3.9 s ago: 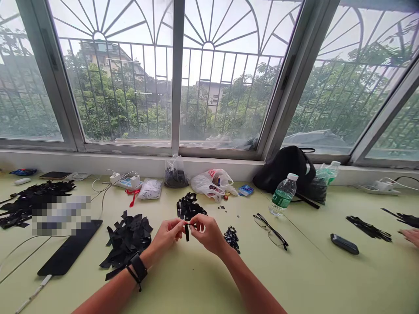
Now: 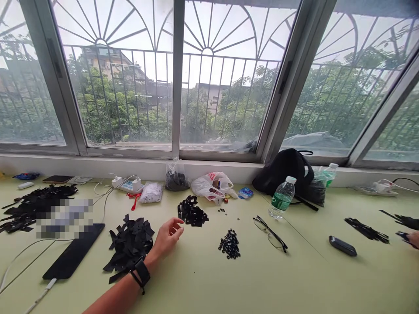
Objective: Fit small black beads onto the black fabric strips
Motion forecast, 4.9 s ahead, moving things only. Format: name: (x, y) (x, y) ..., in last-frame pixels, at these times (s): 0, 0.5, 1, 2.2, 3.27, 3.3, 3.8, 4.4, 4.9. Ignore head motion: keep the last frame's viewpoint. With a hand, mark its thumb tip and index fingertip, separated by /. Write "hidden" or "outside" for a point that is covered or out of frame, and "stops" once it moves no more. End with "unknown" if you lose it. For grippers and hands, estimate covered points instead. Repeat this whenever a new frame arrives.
left hand: (185, 228)/(186, 225) (158, 230)/(154, 226) (146, 223)/(150, 223) (194, 239)/(189, 249) (188, 225)/(184, 227) (188, 226)/(184, 227) (188, 226)/(185, 227) (187, 227)/(186, 226) (188, 231)/(189, 224)

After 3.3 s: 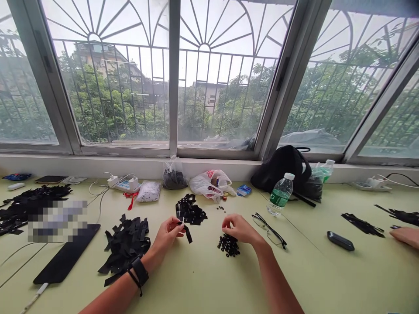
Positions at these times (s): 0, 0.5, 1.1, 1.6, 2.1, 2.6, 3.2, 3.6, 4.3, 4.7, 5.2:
black fabric strip: (187, 232) (186, 233) (187, 233) (180, 234) (188, 227) (192, 236) (193, 235) (191, 233) (190, 241) stops
left hand: (186, 224)/(182, 226) (186, 224)/(183, 225) (185, 225)/(184, 224) (186, 229)/(187, 223) (187, 229)/(187, 221) (192, 235)/(192, 230) (193, 236)/(192, 233) (190, 233)/(187, 233) (186, 239)/(188, 241) (184, 238)/(186, 242) (182, 238)/(185, 241)
right hand: (225, 228)/(224, 230) (224, 239)/(223, 239) (226, 242)/(224, 241) (222, 243)/(222, 244) (196, 241)/(194, 241) (197, 228)/(195, 232) (195, 231)/(192, 233) (196, 231)/(195, 229) (197, 240)/(194, 238) stops

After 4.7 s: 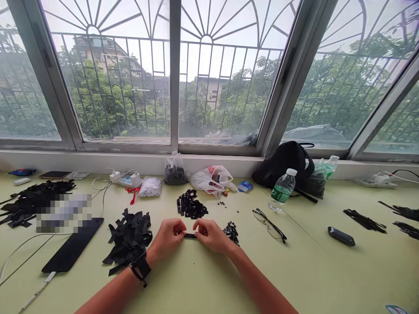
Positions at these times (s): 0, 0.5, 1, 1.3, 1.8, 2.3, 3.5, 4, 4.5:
black fabric strip: (190, 235) (190, 233) (190, 237) (190, 237) (187, 236) (186, 234) (190, 225) (186, 235) (188, 234)
left hand: (185, 233)/(187, 236) (183, 232)/(186, 235) (182, 235)/(186, 237) (185, 238)/(195, 233) (190, 238)/(193, 237) (191, 236)/(194, 237) (189, 231)/(194, 226) stops
right hand: (198, 236)/(195, 234) (197, 233)/(194, 231) (198, 236)/(194, 233) (198, 233)/(198, 228) (198, 237)/(194, 236) (198, 233)/(196, 235) (228, 220)/(226, 223) (226, 228)/(226, 229) (228, 229)/(225, 229)

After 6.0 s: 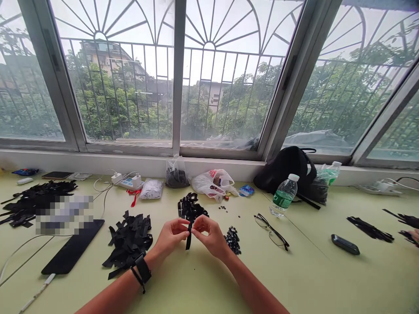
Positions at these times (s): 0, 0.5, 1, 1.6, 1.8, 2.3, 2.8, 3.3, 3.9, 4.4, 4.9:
black fabric strip: (189, 235) (190, 239) (189, 237) (191, 235) (191, 235) (189, 229) (196, 226) hidden hidden hidden hidden
left hand: (192, 234)/(191, 226) (195, 235)/(192, 233) (192, 233)/(189, 230) (194, 235)/(190, 226) (194, 235)/(194, 228) (190, 229)/(190, 223) (186, 224)/(186, 223) (183, 229)/(189, 228) (147, 220)/(151, 212) (155, 214)/(160, 208) (151, 215)/(159, 208)
right hand: (193, 230)/(195, 229) (192, 231)/(193, 231) (191, 231)/(191, 232) (192, 229)/(193, 230) (194, 229)/(194, 230) (190, 235)/(193, 228) (200, 225)/(196, 225) (201, 221)/(199, 221) (208, 216)/(206, 219) (226, 228)/(224, 230) (228, 236)/(226, 236)

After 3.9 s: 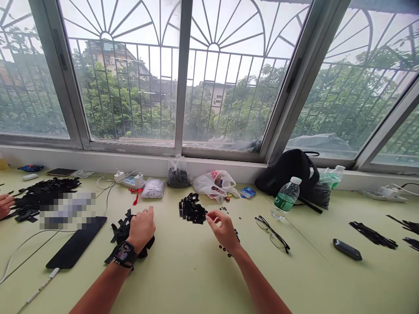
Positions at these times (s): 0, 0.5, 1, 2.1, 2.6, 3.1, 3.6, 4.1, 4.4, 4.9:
left hand: (148, 219)/(152, 211) (156, 213)/(161, 208) (152, 214)/(160, 207) (151, 214)/(162, 209) (173, 215)/(181, 212) (190, 231)/(194, 218) (190, 236)/(195, 220) (182, 221)/(183, 211) (166, 213)/(160, 198) (192, 229)/(193, 218)
right hand: (208, 217)/(207, 219) (226, 230)/(224, 232) (229, 238)/(227, 237) (210, 230)/(210, 233) (207, 232)/(205, 234) (196, 227)/(193, 232) (192, 229)/(193, 236) (195, 224)/(196, 233) (196, 223)/(198, 233) (191, 234)/(192, 237)

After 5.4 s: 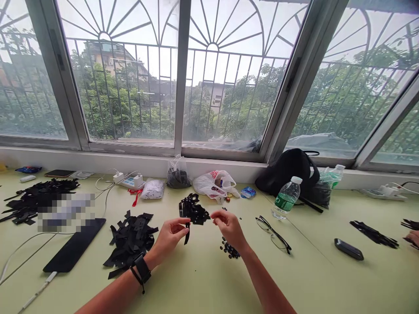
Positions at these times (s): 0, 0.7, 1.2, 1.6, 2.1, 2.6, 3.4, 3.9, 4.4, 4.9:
black fabric strip: (187, 234) (188, 230) (189, 234) (188, 236) (186, 234) (194, 235) (194, 241) (194, 241) (188, 237) (189, 244)
small black bead: hidden hidden hidden (218, 235) (195, 241) (195, 241) hidden hidden hidden hidden
left hand: (191, 230)/(191, 222) (190, 228)/(190, 223) (193, 234)/(193, 222) (193, 234)/(193, 224) (191, 231)/(191, 222) (195, 234)/(192, 232) (191, 239)/(191, 239) (192, 238)/(191, 240) (188, 240)/(195, 233) (196, 235)/(196, 232)
right hand: (215, 219)/(210, 219) (229, 245)/(227, 247) (229, 246)/(228, 248) (222, 236)/(221, 239) (197, 231)/(197, 234) (197, 233)/(205, 239) (203, 240)/(206, 244) (203, 241)/(206, 244) (198, 234)/(202, 240) (198, 233)/(201, 238)

